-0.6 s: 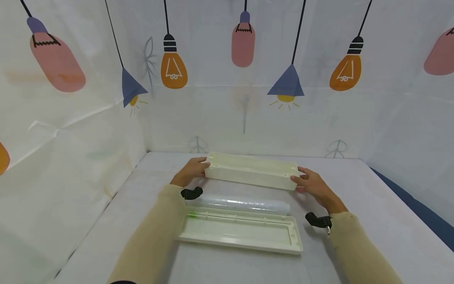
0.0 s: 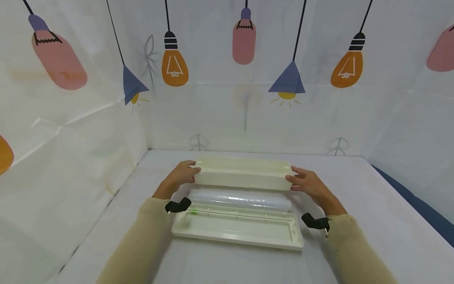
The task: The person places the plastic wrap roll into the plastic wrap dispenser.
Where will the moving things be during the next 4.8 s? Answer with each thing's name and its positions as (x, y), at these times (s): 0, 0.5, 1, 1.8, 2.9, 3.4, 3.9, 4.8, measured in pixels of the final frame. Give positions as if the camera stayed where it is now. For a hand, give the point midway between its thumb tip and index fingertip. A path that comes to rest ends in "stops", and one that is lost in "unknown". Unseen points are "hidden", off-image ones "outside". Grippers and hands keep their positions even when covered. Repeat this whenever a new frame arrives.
left hand: (197, 167) (195, 171) (191, 172) (183, 185) (187, 194) (188, 193) stops
right hand: (291, 173) (288, 177) (289, 180) (296, 193) (287, 203) (286, 203) stops

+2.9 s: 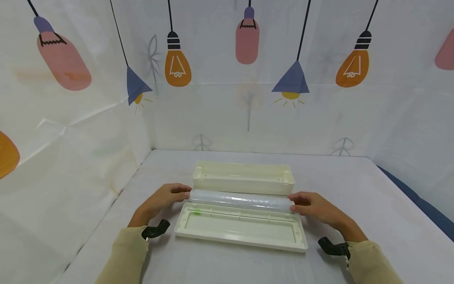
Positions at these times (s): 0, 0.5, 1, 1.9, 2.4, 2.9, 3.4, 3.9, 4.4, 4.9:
plastic wrap roll: (242, 200) (242, 200) (243, 201) (242, 199) (243, 192) (244, 189) (245, 181) (245, 173) (245, 166) (245, 163)
left hand: (189, 194) (191, 193) (192, 194) (194, 193) (193, 186) (194, 183) (194, 175) (195, 166) (197, 163) (199, 161)
right hand: (291, 205) (289, 205) (288, 206) (287, 203) (291, 195) (293, 192) (295, 186) (294, 176) (291, 168) (289, 166)

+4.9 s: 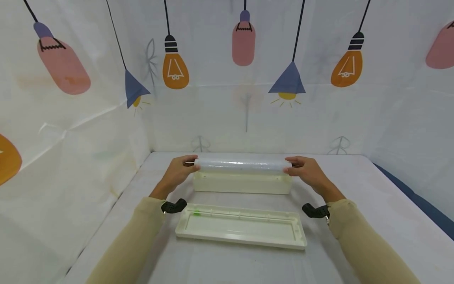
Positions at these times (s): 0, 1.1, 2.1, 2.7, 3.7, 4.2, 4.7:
plastic wrap roll: (243, 163) (243, 164) (243, 171) stops
left hand: (198, 162) (198, 164) (197, 166) (198, 168) (197, 169) (190, 178) (188, 185)
right hand: (287, 165) (286, 165) (285, 167) (284, 169) (291, 170) (299, 180) (299, 191)

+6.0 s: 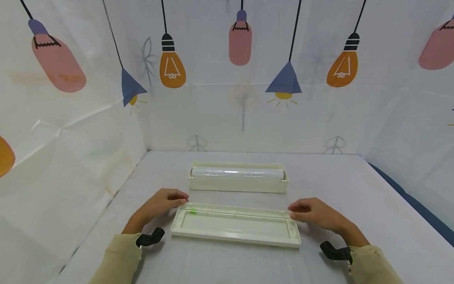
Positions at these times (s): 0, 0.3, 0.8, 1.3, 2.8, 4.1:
cream dispenser lid with green label: (236, 224) (236, 224) (237, 221) (239, 216) (243, 198) (245, 162)
left hand: (186, 202) (186, 204) (187, 202) (188, 199) (188, 184) (189, 155)
right hand: (291, 215) (291, 216) (290, 211) (292, 205) (302, 183) (303, 157)

